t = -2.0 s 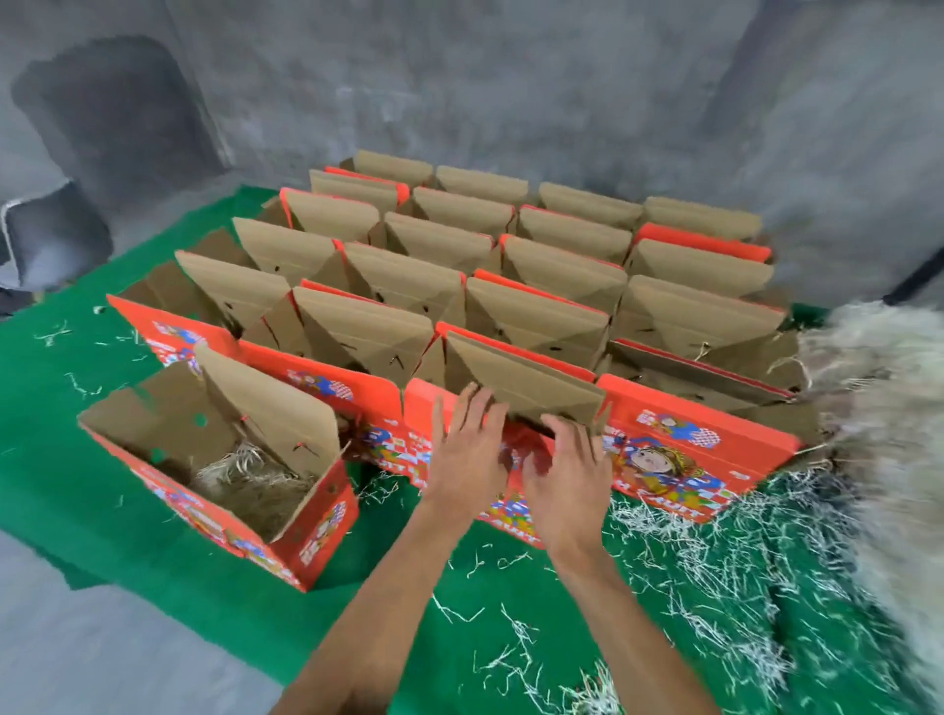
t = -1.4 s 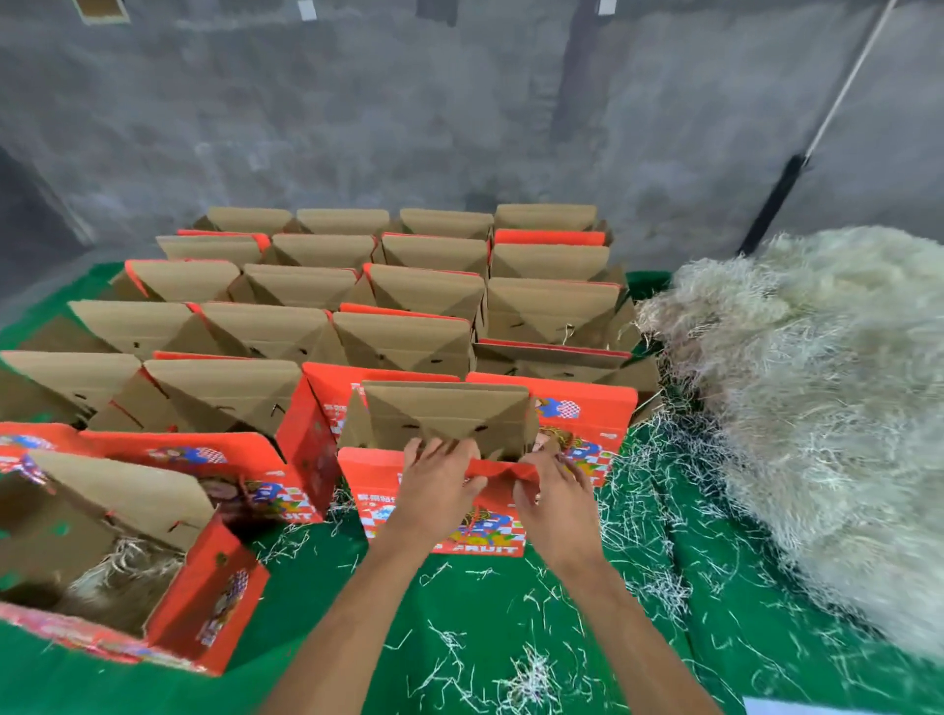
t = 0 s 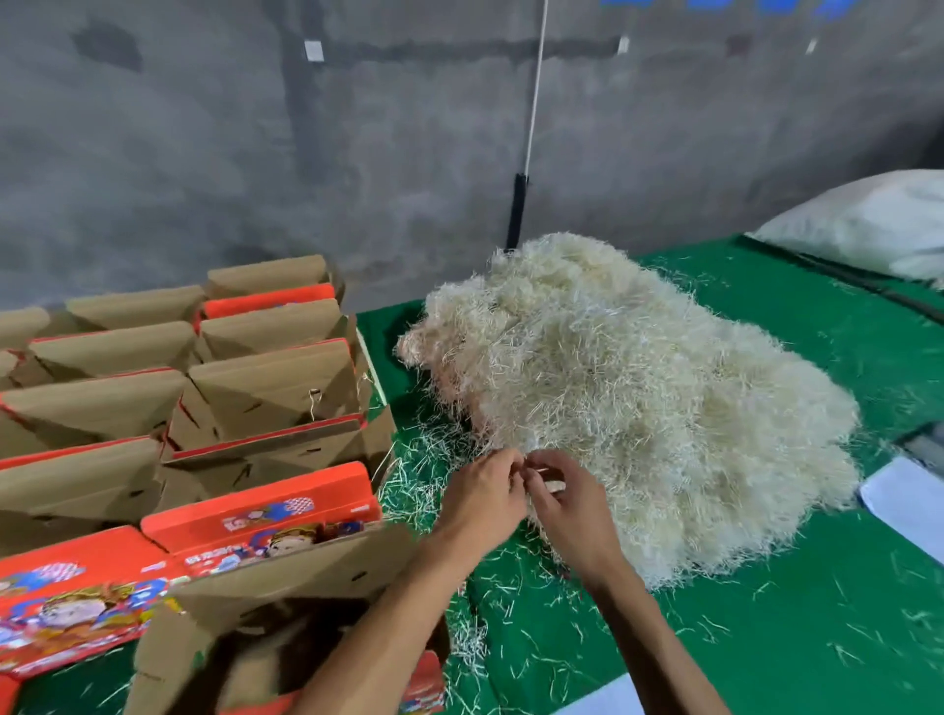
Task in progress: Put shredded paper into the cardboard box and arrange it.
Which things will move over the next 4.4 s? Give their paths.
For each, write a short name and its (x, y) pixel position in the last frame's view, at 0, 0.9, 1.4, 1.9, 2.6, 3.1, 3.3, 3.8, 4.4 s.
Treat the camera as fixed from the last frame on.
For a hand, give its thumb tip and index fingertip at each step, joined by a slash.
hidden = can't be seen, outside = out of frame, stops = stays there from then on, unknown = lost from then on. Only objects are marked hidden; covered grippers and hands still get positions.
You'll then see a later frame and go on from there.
clump of shredded paper: hidden (517, 324) (476, 330) (439, 312) (418, 345) (403, 364) (377, 359) (362, 431) (314, 627)
left hand: (521, 479)/(528, 472) (521, 362)/(513, 324) (439, 332)/(413, 320) (410, 330)/(382, 315) (375, 324)/(394, 322) (365, 384)/(381, 381) (341, 373)/(356, 375) (314, 414)/(307, 423) (285, 612)/(285, 588)
right hand: (528, 474)/(524, 463) (543, 348)/(553, 324) (540, 349)/(554, 328) (487, 364)/(495, 333) (471, 353)/(469, 352) (443, 362)/(432, 358) (467, 341)/(459, 333) (375, 416)/(366, 407) (353, 605)/(335, 575)

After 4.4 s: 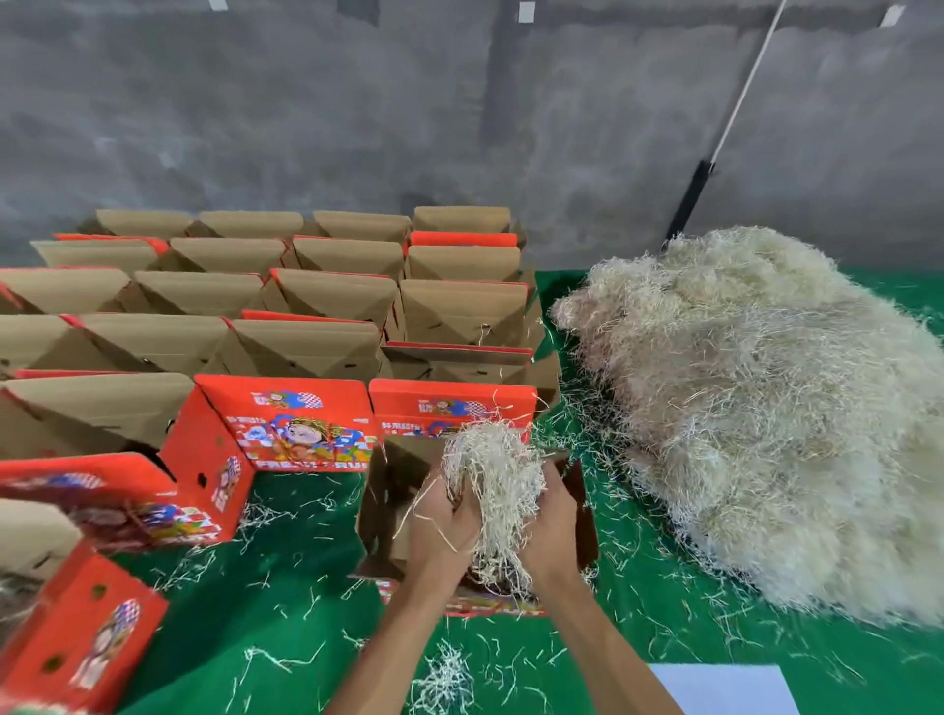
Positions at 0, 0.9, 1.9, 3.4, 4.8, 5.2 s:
red printed cardboard fruit box: (475, 531) (480, 554) (471, 523) stops
clump of shredded paper: (494, 498) (458, 491) (472, 479) (467, 480) (485, 485) (476, 481)
left hand: (483, 477)/(477, 462) (477, 546)/(475, 547) (364, 438)/(352, 464) (453, 422)/(427, 456) (471, 429)/(450, 442) (399, 419)/(400, 438)
right hand: (524, 496)/(513, 467) (489, 474)/(491, 460) (588, 444)/(578, 460) (525, 443)/(523, 476) (528, 423)/(518, 470) (597, 402)/(571, 431)

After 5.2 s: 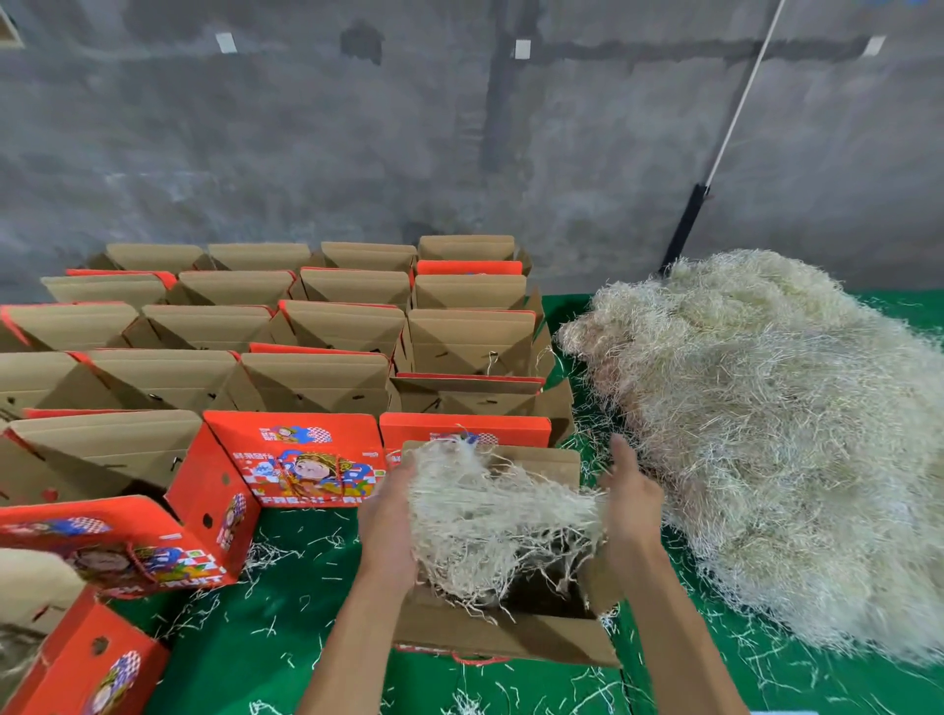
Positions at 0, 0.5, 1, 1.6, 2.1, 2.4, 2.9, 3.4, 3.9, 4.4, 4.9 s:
clump of shredded paper: (494, 519) (484, 536) (492, 547) (484, 579) (472, 612) (475, 608) (479, 610) (480, 597) (480, 606) (494, 609) (495, 617)
left hand: (414, 455)/(415, 475) (469, 468)/(454, 481) (415, 475)/(407, 482) (450, 520)/(453, 525) (463, 576)/(471, 581) (450, 583)/(459, 575) (426, 598)/(440, 567) (444, 599)/(446, 575) (430, 610)/(441, 583) (413, 602)/(425, 585) (453, 648)/(451, 646)
right hand: (616, 435)/(590, 465) (508, 473)/(509, 490) (580, 474)/(556, 491) (531, 538)/(531, 552) (487, 591)/(490, 583) unknown

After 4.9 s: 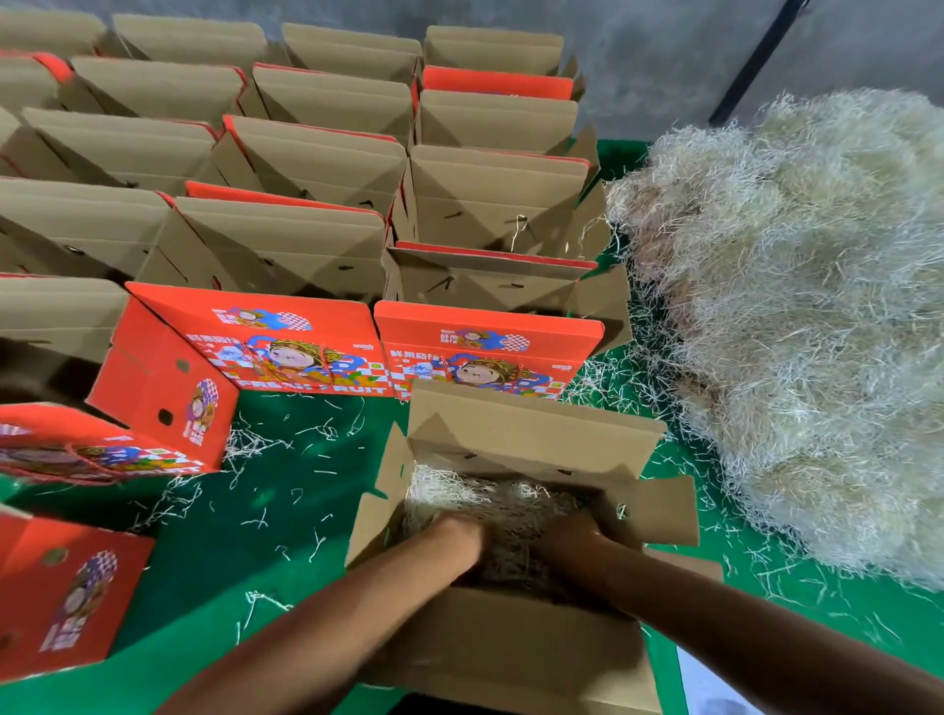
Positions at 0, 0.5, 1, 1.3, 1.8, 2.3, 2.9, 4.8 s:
clump of shredded paper: (504, 523) (491, 509) (504, 525) (521, 534) (515, 533) (504, 531) (504, 510) (497, 529)
left hand: (459, 552)/(456, 546) (527, 566)/(524, 556) (499, 535)/(509, 523) (488, 537)/(488, 540) (452, 541)/(457, 532) (431, 548)/(429, 537) (458, 542)/(465, 529) (453, 548)/(447, 541)
right hand: (555, 566)/(553, 557) (548, 548)/(550, 551) (543, 546)/(537, 539) (559, 557)/(564, 544) (559, 550)/(557, 546) (544, 575)/(545, 551) (519, 561)/(515, 555) (498, 553)/(514, 548)

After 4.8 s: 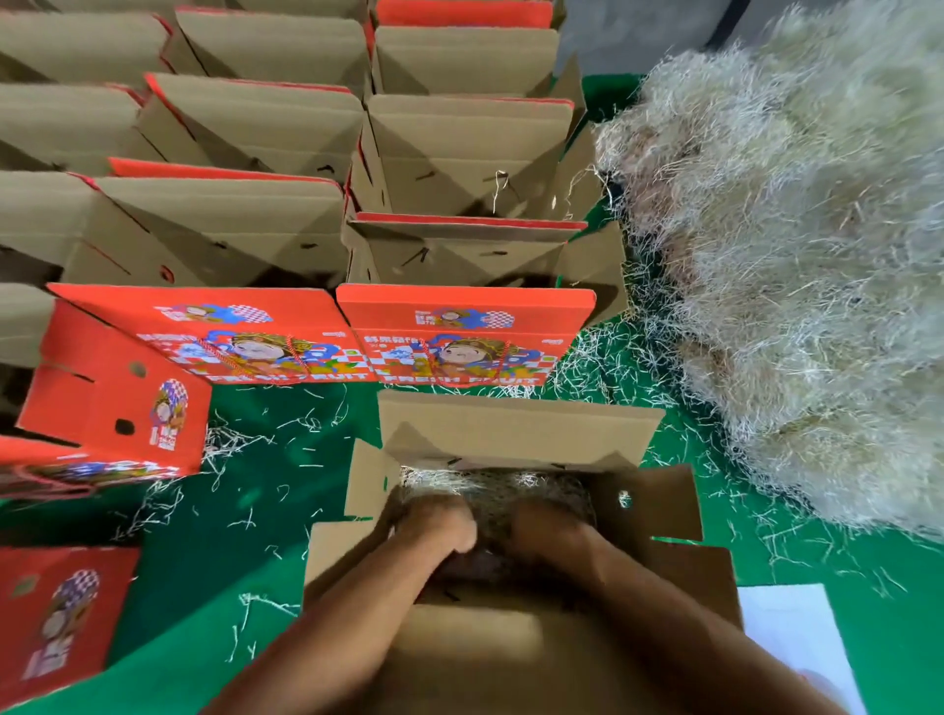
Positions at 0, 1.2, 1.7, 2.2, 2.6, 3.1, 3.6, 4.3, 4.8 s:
red printed cardboard fruit box: (509, 548) (509, 548) (509, 548) (509, 548) (509, 548) (509, 548) (509, 548) (494, 562) (269, 631)
clump of shredded paper: (494, 513) (498, 525) (498, 520) (497, 516) (499, 514) outside stops
left hand: (449, 536)/(443, 528) (431, 510)/(455, 468) unknown
right hand: (496, 539)/(513, 531) (551, 493)/(549, 487) unknown

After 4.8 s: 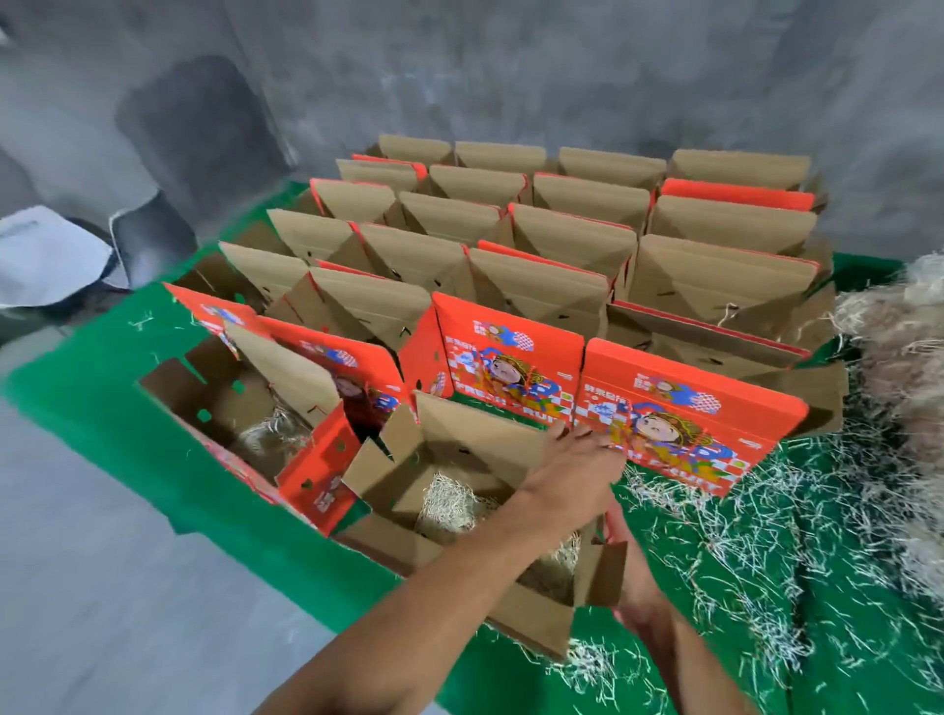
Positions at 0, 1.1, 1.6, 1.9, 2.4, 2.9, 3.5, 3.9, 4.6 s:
red printed cardboard fruit box: (479, 523) (321, 463) (299, 442) (302, 438) (280, 451) stops
red printed cardboard fruit box: (354, 346) (354, 346) (354, 346) (354, 346) (363, 355) (359, 364) (361, 372) (420, 390) (593, 486)
red printed cardboard fruit box: (258, 425) (148, 368) (117, 352) (117, 352) (117, 352) (117, 352) (117, 352) (117, 352) hidden
left hand: (602, 492)/(615, 480) (399, 408)/(409, 408) (361, 397)/(369, 394) (373, 365)/(381, 351) (383, 367)/(398, 354) (380, 393)/(389, 381) (356, 391)/(364, 401) (443, 432)/(458, 428) (748, 565)/(736, 554)
right hand: (590, 504)/(575, 479) (386, 454)/(377, 449) unknown

